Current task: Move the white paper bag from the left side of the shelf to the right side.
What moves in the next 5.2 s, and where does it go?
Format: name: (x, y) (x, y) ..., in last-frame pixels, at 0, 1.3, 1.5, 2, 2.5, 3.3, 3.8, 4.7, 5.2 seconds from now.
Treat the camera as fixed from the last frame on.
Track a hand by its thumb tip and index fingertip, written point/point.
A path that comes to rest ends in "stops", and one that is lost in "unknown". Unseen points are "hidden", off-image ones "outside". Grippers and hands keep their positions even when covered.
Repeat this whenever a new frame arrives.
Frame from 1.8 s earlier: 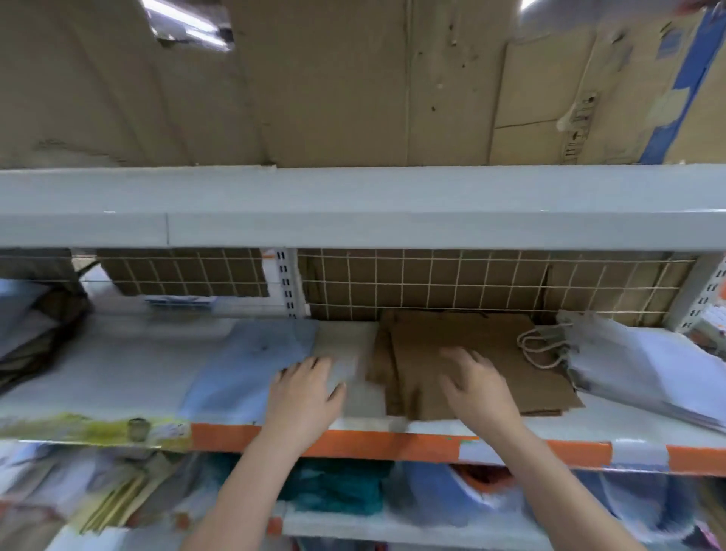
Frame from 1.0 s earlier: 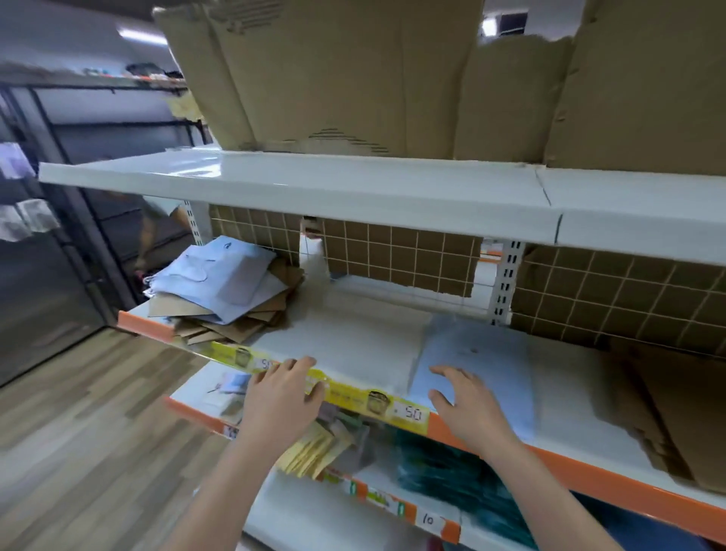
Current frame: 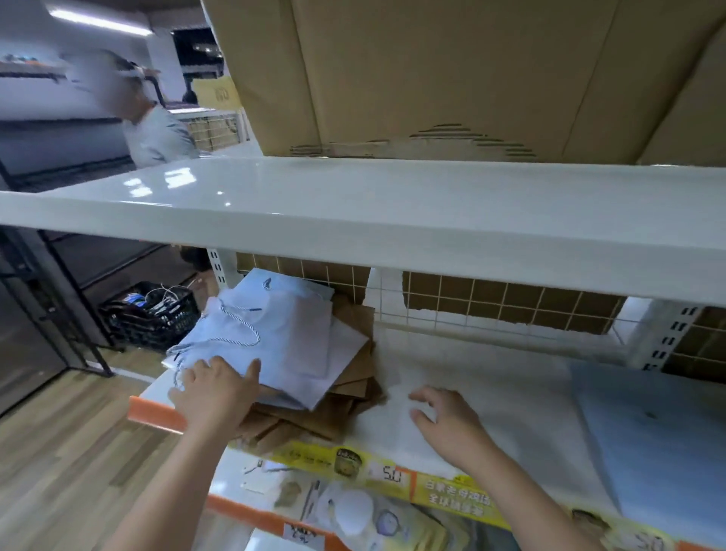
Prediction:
translucent white bag with rope handle: (267, 335) (299, 320) (345, 334) (511, 402) (678, 449) outside outside outside outside
translucent white bag with rope handle: (334, 354) (404, 377) (467, 395) outside outside outside outside outside hidden
left hand: (254, 358)/(216, 369) (240, 332)/(250, 324) (289, 349)/(298, 340) (469, 427)/(475, 435) (661, 471)/(657, 468) outside outside outside outside
right hand: (411, 407)/(406, 393) (456, 420)/(456, 395) (538, 451)/(543, 421) outside outside outside outside outside outside

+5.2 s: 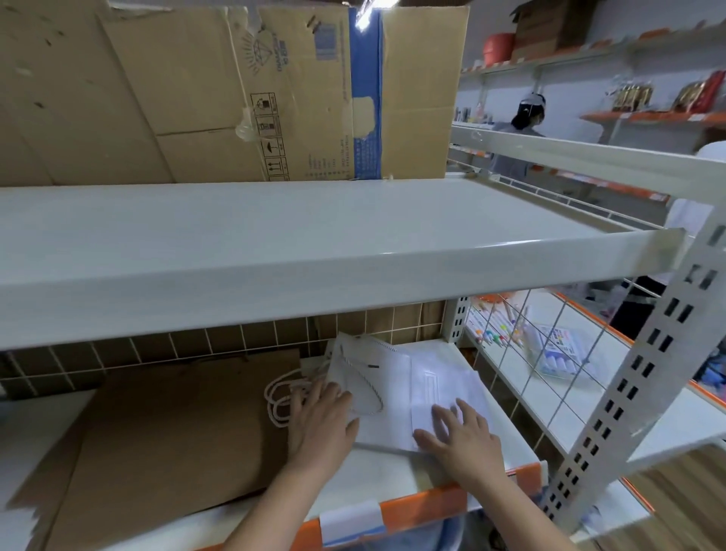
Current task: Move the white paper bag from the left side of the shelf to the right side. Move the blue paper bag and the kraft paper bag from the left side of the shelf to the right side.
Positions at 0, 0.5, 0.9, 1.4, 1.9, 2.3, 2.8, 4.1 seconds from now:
left hand: (359, 430)/(348, 407) (364, 433)/(349, 383) (272, 421)/(264, 380) outside outside outside outside outside
right hand: (416, 429)/(431, 404) (425, 416)/(429, 409) (371, 409)/(382, 388) (157, 479)/(189, 423) outside outside outside outside

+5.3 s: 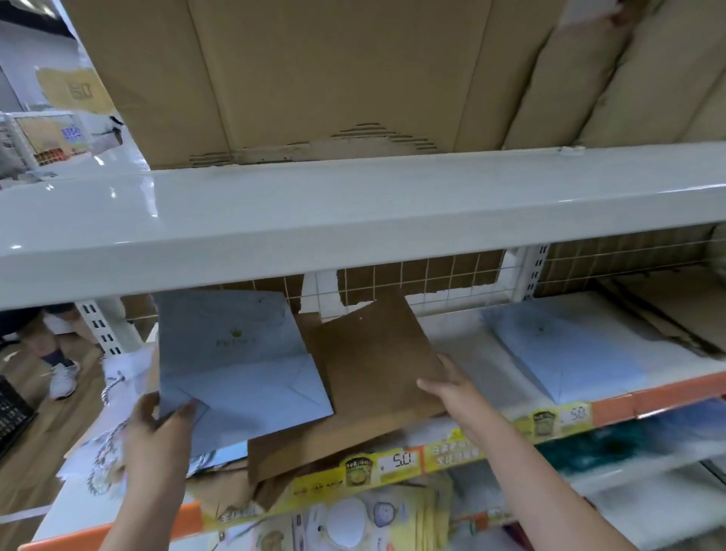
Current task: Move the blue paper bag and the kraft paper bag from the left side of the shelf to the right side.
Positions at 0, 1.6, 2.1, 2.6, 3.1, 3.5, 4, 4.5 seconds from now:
light blue paper bag: (236, 366) (543, 355) (538, 352) (533, 349) (534, 347) (526, 351) (534, 349) (534, 349)
brown kraft paper bag: (354, 384) outside (708, 321) (658, 316) (663, 330) (660, 328) (663, 321) (663, 321)
left hand: (208, 395)/(187, 386) (549, 377)/(523, 371) unknown
right hand: (415, 385)/(421, 358) outside outside outside outside outside (716, 311)/(700, 303) (667, 337)/(647, 319)

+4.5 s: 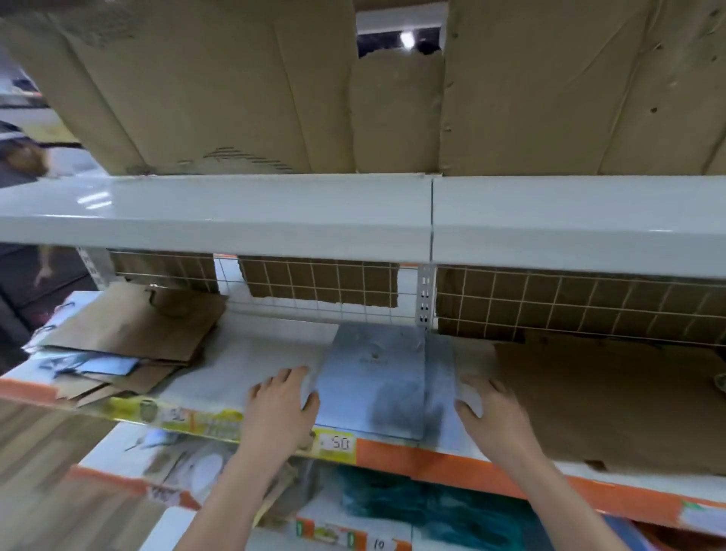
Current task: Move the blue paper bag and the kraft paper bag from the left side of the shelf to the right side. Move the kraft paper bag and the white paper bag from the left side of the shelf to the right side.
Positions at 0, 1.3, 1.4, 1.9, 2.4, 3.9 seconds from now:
brown kraft paper bag with handle: (138, 322) (138, 322) (138, 322) (138, 322) (141, 316) (45, 312)
left hand: (317, 389)/(306, 373) (96, 358)/(90, 345) (90, 352)/(83, 341) (105, 337)/(64, 330) (79, 313)/(70, 313) outside
right hand: (457, 398)/(460, 374) (223, 362)/(232, 344) (219, 360)/(228, 344) (193, 352)/(207, 340) (175, 355)/(192, 344) (141, 318)/(155, 304)

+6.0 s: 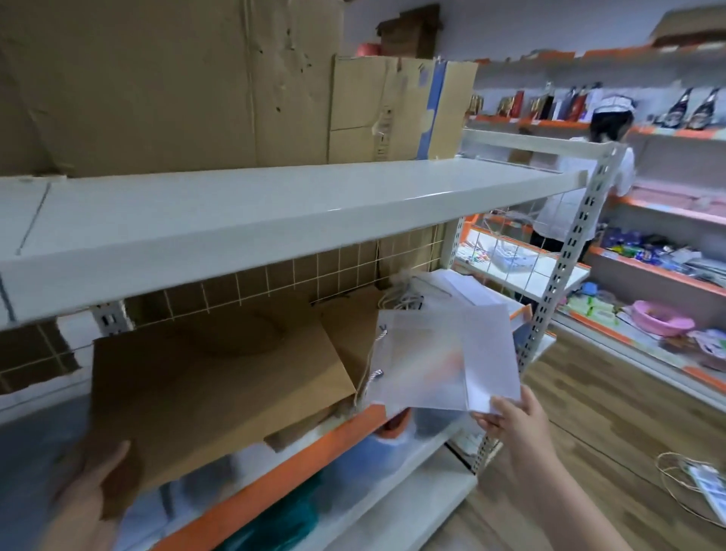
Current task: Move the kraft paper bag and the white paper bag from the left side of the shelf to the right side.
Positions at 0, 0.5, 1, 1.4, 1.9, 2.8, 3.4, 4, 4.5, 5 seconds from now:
small translucent white bag: (442, 359) (472, 295) (469, 274) (455, 291) (446, 292) stops
right hand: (492, 404)/(493, 387) (506, 330)/(513, 321) (502, 292)/(503, 286) (487, 299)/(490, 283) (469, 288)/(467, 288) (334, 371)/(320, 347) (140, 509)/(125, 468) outside outside outside

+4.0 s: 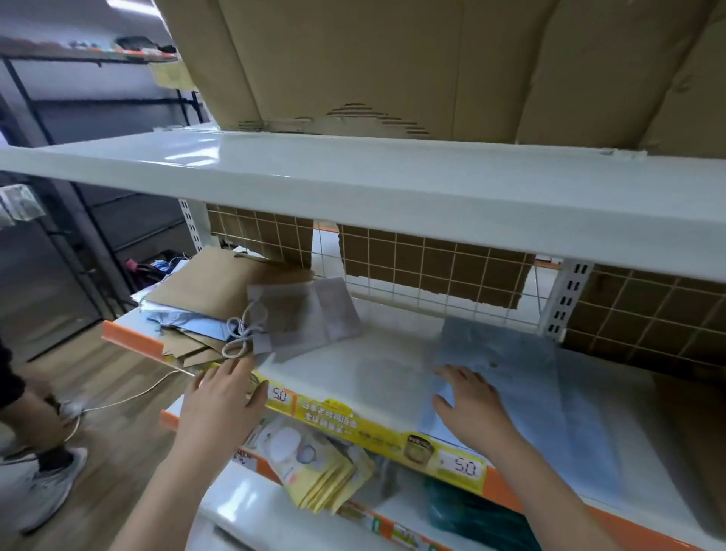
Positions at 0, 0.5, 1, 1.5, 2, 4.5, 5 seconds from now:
small translucent white bag: (303, 316) (303, 316) (303, 316) (295, 313) (286, 315) outside outside
left hand: (259, 397)/(254, 375) (223, 328)/(216, 313) (191, 297)/(181, 300) (206, 300)/(171, 287) (194, 297)/(156, 284) unknown
right hand: (434, 388)/(432, 363) (379, 351)/(383, 332) (327, 343)/(344, 334) (290, 334)/(352, 311) (287, 336)/(350, 299) outside outside

